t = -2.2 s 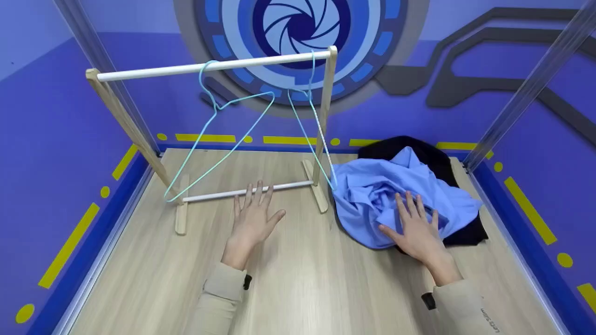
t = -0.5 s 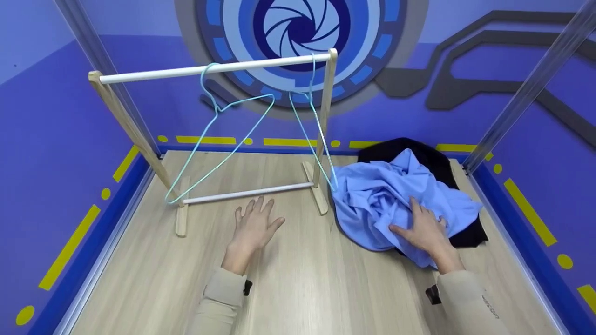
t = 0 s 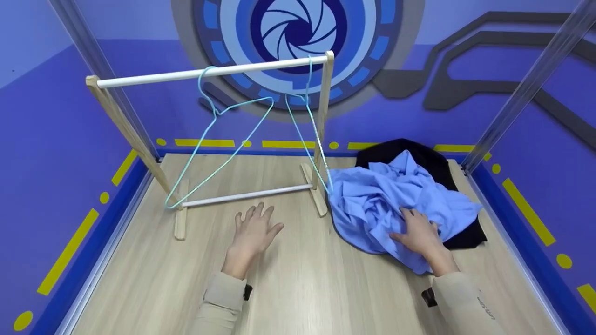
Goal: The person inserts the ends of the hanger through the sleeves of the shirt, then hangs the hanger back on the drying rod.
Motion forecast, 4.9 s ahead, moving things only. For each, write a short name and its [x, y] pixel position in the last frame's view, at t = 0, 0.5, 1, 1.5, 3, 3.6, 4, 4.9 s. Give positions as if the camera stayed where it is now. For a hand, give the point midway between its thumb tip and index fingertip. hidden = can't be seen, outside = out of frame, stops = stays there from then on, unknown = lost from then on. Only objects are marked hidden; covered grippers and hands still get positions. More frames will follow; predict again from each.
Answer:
light blue shirt: [398, 202] [396, 204] [396, 205] [389, 207] [378, 214] [377, 217] stops
left hand: [281, 218] [284, 222] [287, 226] [287, 228] [304, 223] [313, 224] [323, 228] [319, 229]
right hand: [398, 222] [398, 230] [395, 228] [384, 230] [362, 237] [352, 246] [352, 250] [364, 239]

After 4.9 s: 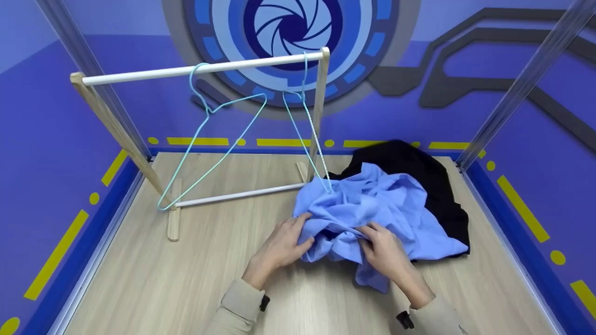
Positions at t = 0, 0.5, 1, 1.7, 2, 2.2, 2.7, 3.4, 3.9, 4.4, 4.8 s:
light blue shirt: [371, 218] [370, 220] [369, 220] [368, 219] [367, 219] [367, 219] [363, 221] [355, 225] [349, 230] stops
right hand: [360, 239] [368, 232] [378, 230] [376, 231] [376, 233] [376, 232] [371, 239] [357, 250] [342, 262] [349, 251] [353, 243]

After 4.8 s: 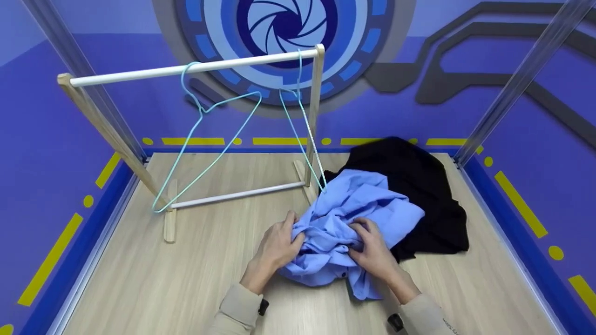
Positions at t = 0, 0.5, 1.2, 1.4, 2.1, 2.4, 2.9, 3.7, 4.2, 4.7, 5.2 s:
light blue shirt: [346, 229] [345, 228] [339, 231] [338, 233] [334, 238] [333, 238] stops
left hand: [303, 230] [305, 229] [306, 235] [307, 234] [309, 245] [306, 247] [306, 246] [305, 240] [308, 237] stops
right hand: [351, 241] [361, 232] [352, 240] [351, 241] [347, 246] [349, 241] [350, 235] [347, 239] [347, 238] [344, 245] [343, 246]

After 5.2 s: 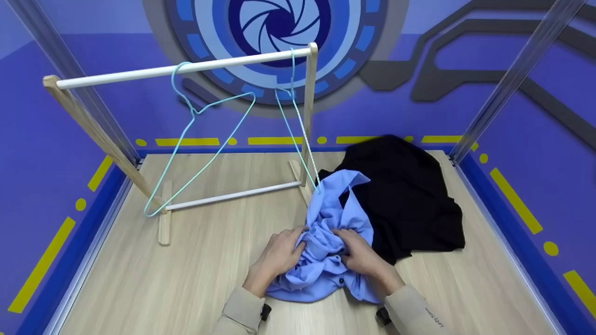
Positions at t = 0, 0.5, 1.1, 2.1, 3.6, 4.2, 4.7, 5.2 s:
left hand: [308, 238] [307, 242] [304, 246] [309, 242] [298, 219] [302, 218] [306, 224] [304, 232]
right hand: [339, 246] [339, 247] [337, 248] [334, 247] [337, 232] [347, 224] [356, 210] [362, 207]

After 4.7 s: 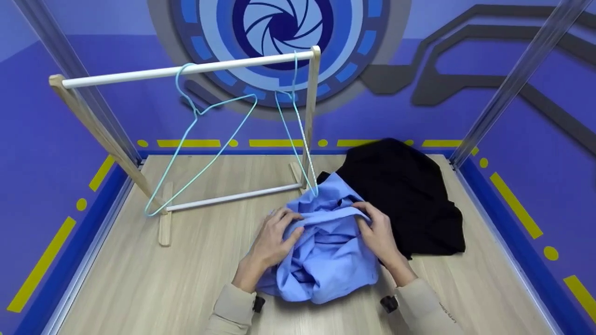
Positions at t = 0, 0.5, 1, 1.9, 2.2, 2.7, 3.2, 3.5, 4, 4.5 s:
left hand: [307, 226] [305, 234] [304, 228] [291, 215] [291, 216] [293, 215] [294, 212] [292, 208] [290, 202] [287, 202]
right hand: [357, 213] [362, 209] [358, 217] [357, 227] [353, 234] [352, 229] [360, 214] [362, 203] [363, 196] [358, 197]

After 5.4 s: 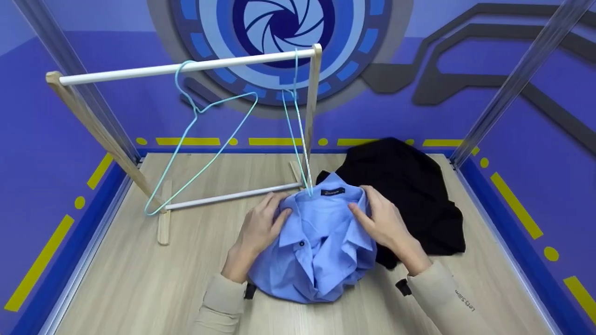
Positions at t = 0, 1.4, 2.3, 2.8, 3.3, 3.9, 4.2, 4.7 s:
left hand: [293, 205] [287, 210] [285, 208] [286, 209] [286, 211] [271, 204] [261, 200] [237, 186]
right hand: [356, 200] [362, 203] [367, 214] stops

